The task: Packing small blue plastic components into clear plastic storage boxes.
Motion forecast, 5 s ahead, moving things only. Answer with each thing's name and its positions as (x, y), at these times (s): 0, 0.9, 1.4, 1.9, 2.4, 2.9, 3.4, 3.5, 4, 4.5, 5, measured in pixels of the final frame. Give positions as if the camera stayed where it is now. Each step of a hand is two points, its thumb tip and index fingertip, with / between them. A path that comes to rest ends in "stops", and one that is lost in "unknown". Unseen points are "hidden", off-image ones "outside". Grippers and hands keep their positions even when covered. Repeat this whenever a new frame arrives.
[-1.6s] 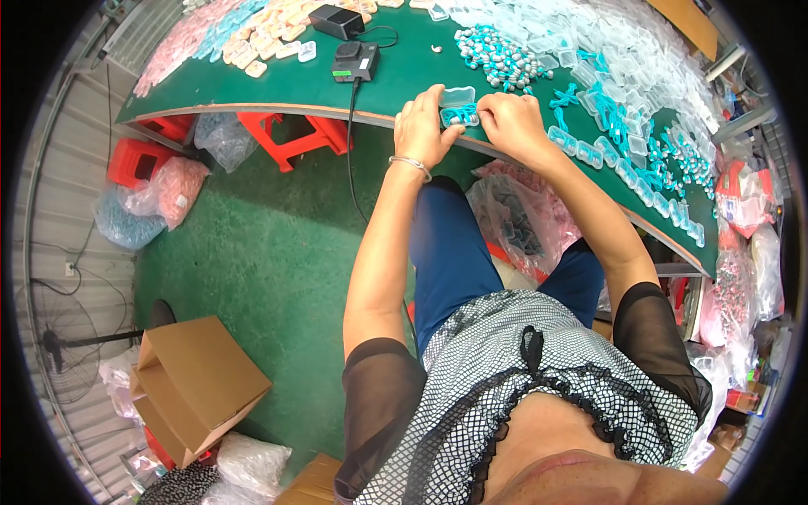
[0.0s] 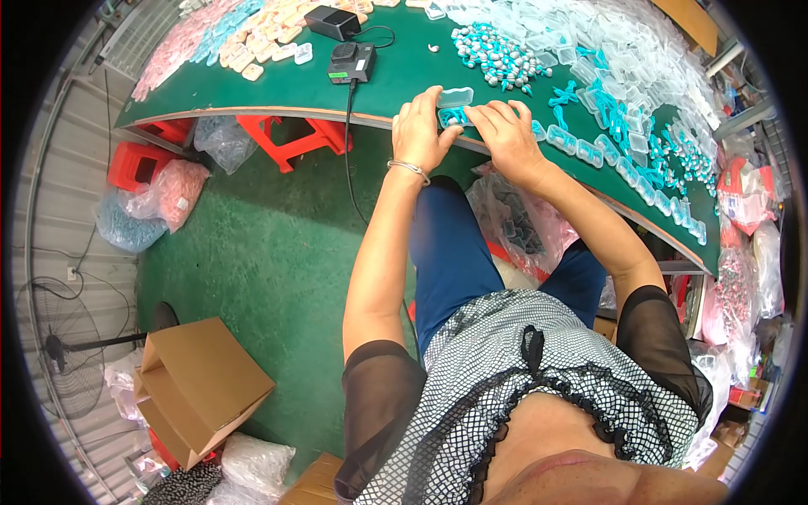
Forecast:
clear box of blue parts: (454, 110) (456, 112) (456, 113) (467, 114) (466, 122) (510, 112) (547, 128) (555, 134) (545, 164) hidden hidden
clear box of blue parts: (537, 130) (537, 130) (537, 130) (537, 130) (537, 130) (537, 130) (579, 144) (581, 147) (585, 169) hidden hidden
clear box of blue parts: (562, 139) (562, 139) (562, 139) (562, 139) (562, 139) (562, 139) (602, 146) (602, 145) (596, 164) hidden hidden
clear box of blue parts: (588, 153) (588, 153) (588, 153) (588, 153) (588, 153) (600, 151) (612, 150) (618, 150) (608, 176) hidden hidden
left hand: (456, 130)/(437, 88) (458, 130)/(441, 95) (458, 129)/(442, 101) (463, 125)/(454, 109) (466, 131)/(458, 117) (514, 123)/(514, 97) (549, 141)/(558, 115) (554, 145)/(566, 121) (558, 183)/(558, 153) (511, 249)/(509, 228) (525, 244)/(527, 236)
right hand: (482, 130)/(472, 110) (489, 128)/(474, 109) (485, 135)/(471, 110) (498, 138)/(487, 115) (478, 129)/(473, 115) (559, 133)/(561, 106) (595, 152)/(603, 130) (605, 153)/(611, 132) (591, 182)/(604, 160) (520, 248)/(519, 240) (554, 251)/(552, 240)

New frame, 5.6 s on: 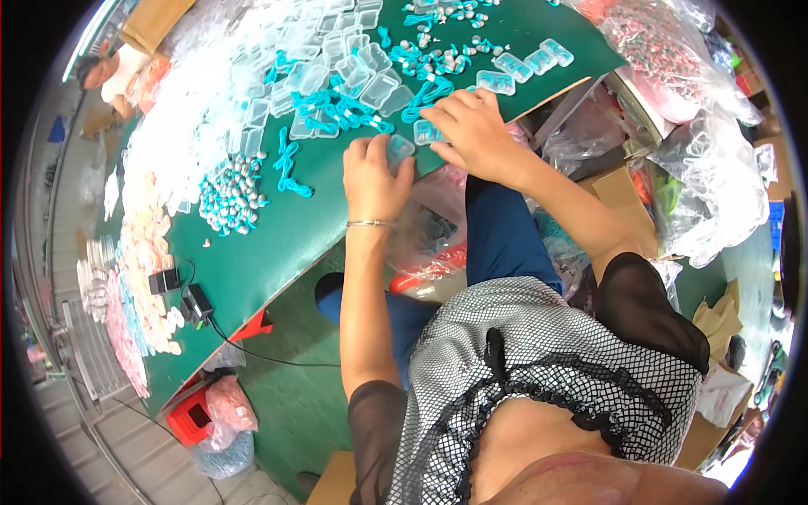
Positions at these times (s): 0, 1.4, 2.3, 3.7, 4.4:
clear box of blue parts: (398, 151) (475, 100) (519, 74) (474, 143) (366, 213)
clear box of blue parts: (429, 131) (489, 82) hidden hidden hidden
clear box of blue parts: (495, 82) hidden (532, 61) (476, 115) (387, 199)
clear box of blue parts: (539, 61) (539, 61) (545, 51) (482, 103) (382, 163)
clear box of blue parts: (557, 52) (557, 52) (556, 41) (493, 96) (393, 150)
left hand: (408, 159)/(386, 134) (478, 115)/(458, 92) (506, 81)/(508, 61) (472, 167)/(458, 127) (374, 229)/(357, 182)
right hand: (440, 141)/(426, 112) (497, 91)/(486, 66) (543, 48)/(548, 27) (477, 128)/(474, 90) (377, 189)/(364, 152)

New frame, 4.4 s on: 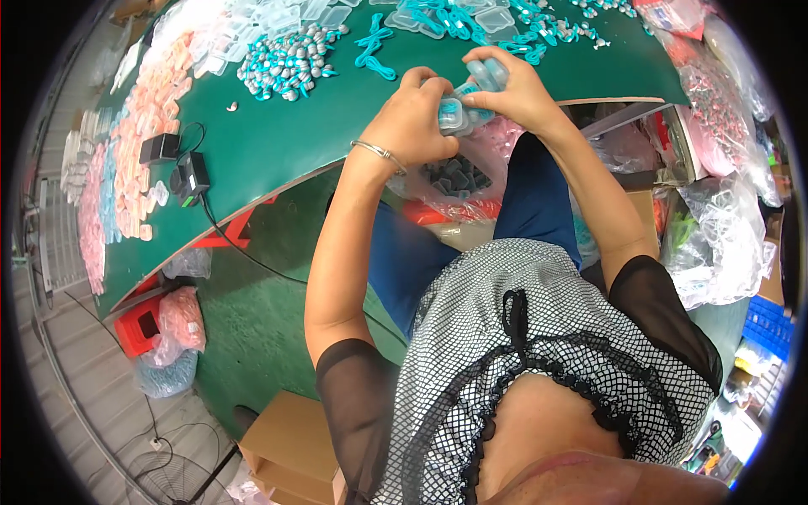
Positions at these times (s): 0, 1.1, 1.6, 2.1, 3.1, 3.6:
left hand: (448, 137)/(447, 85) (462, 192)/(451, 184) (420, 170)/(401, 158) (412, 169)/(399, 152) (384, 67)/(376, 50) (410, 90)/(402, 61)
right hand: (466, 100)/(465, 62) (468, 191)/(463, 180) (468, 192)/(464, 180) (451, 201)/(451, 189) (424, 26)/(410, 13) outside

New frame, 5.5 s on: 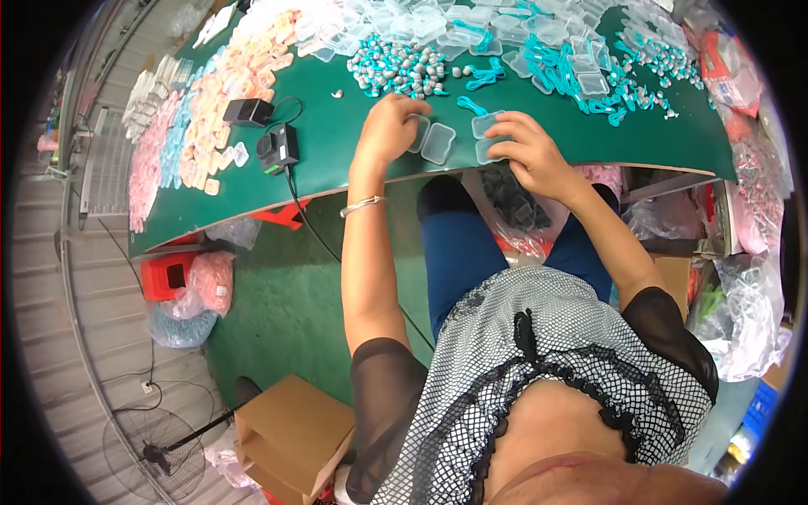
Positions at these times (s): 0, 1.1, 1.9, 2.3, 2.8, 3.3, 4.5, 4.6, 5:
empty clear hinged box: (427, 138) hidden (414, 141) (400, 154) stops
empty clear hinged box: (489, 138) (463, 132) (461, 133) (447, 138) (441, 140) (423, 147) stops
empty clear hinged box: hidden hidden (514, 107) (507, 134) (485, 137) (468, 139) stops
empty clear hinged box: hidden hidden hidden hidden hidden (528, 50) (496, 137) stops
empty clear hinged box: hidden hidden hidden hidden hidden hidden (597, 80) (599, 69) (576, 96)
left hand: (420, 115)/(425, 105) (464, 162)/(449, 131) (461, 160)/(456, 146) (452, 166)/(440, 161) (473, 168)/(469, 137) (458, 166)/(455, 140) (443, 175)/(439, 145) (449, 169)/(443, 139) (482, 167)/(482, 153)
right hand: (518, 156)/(499, 151) (480, 122)/(473, 111) (511, 114)/(515, 112) (535, 143)/(526, 133) (503, 118)/(505, 106) (530, 60)/(527, 55) (528, 131)/(527, 111) (575, 104)/(574, 89) (580, 122)/(579, 115)

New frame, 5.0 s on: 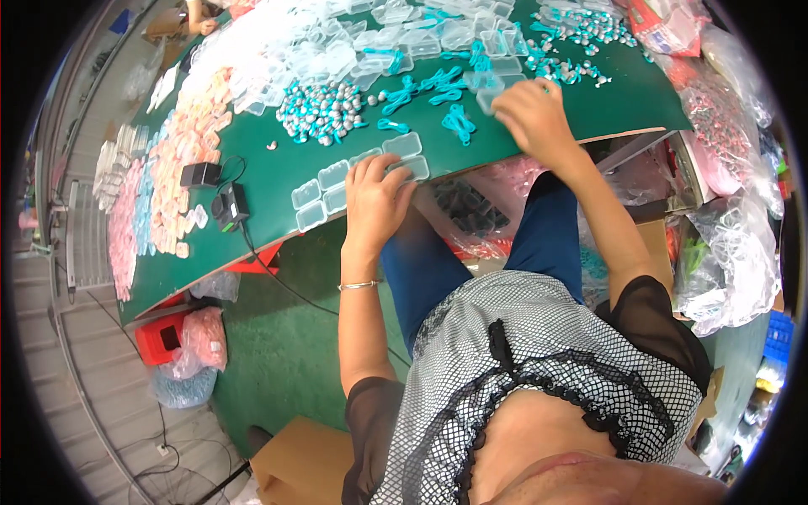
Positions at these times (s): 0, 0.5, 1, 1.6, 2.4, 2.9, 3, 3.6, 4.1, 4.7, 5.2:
empty clear hinged box: (487, 91) (438, 147) stops
empty clear hinged box: hidden hidden (507, 73) (506, 73) (505, 74) (510, 69) (506, 70) (483, 131) (478, 133) hidden hidden
empty clear hinged box: hidden hidden hidden hidden hidden hidden hidden hidden (505, 59) (519, 129) (515, 127)
bunch of blue cords: (458, 122) (458, 122) (443, 105) (434, 81) hidden hidden hidden hidden hidden hidden hidden
left hand: (412, 186)/(408, 172) (411, 188)/(406, 174) (435, 175)/(432, 164) (440, 151)/(438, 136) (432, 106)/(433, 92) (436, 123)/(435, 110) (434, 133)/(434, 120) (477, 151)/(473, 135) (464, 139)/(463, 121) (503, 152)/(497, 144) (512, 156)/(502, 148)
right hand: (501, 116)/(498, 109) (458, 156)/(448, 149) (452, 113)/(449, 103) (508, 77)/(503, 57) (509, 95)/(496, 57) (504, 74)/(492, 48) (501, 75)/(492, 58) (508, 52)/(502, 38) (525, 70)/(518, 64) (527, 69)/(513, 61) (523, 41)/(516, 36)

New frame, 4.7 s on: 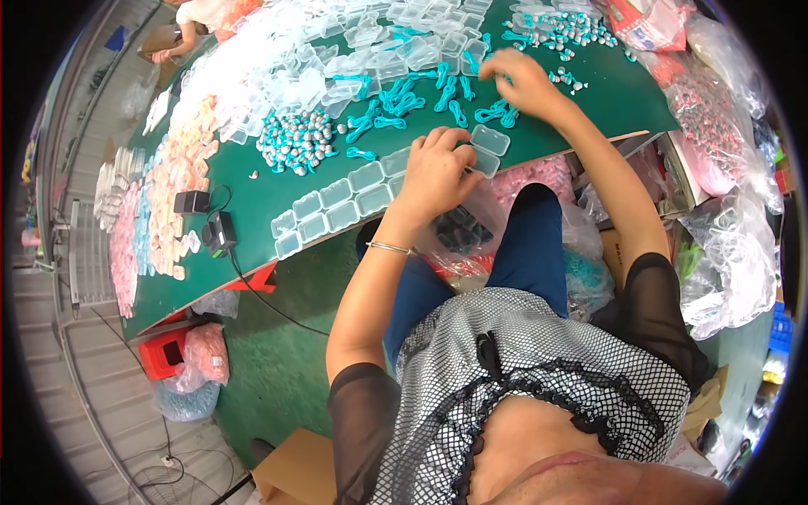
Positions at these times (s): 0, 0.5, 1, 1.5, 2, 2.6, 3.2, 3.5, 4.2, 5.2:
empty clear hinged box: hidden hidden hidden (544, 131) (512, 130) (515, 130) (515, 130) (515, 130) (515, 130) hidden
empty clear hinged box: hidden hidden hidden hidden hidden (459, 62) (513, 76) (545, 116) (548, 127) (549, 126)
coiled blue cord: hidden hidden hidden hidden hidden hidden (527, 80) (558, 112) (554, 110) (553, 136)
left hand: (475, 172)/(468, 164) (485, 175)/(473, 168) (480, 150)/(476, 142) (508, 121)/(505, 107) (474, 91)/(476, 79) (440, 86)/(440, 79) (488, 86)/(497, 69) (528, 130)/(538, 124) (546, 153)/(545, 136) (548, 154)/(540, 129)
right hand: (501, 83)/(486, 75) (499, 53)/(491, 48) (503, 57)/(500, 54) (565, 143)/(567, 139) (533, 137)/(531, 129) (479, 53)/(475, 52) (523, 62)/(526, 63) (544, 89)/(541, 88) (554, 86)/(554, 81) (530, 84)/(528, 76)

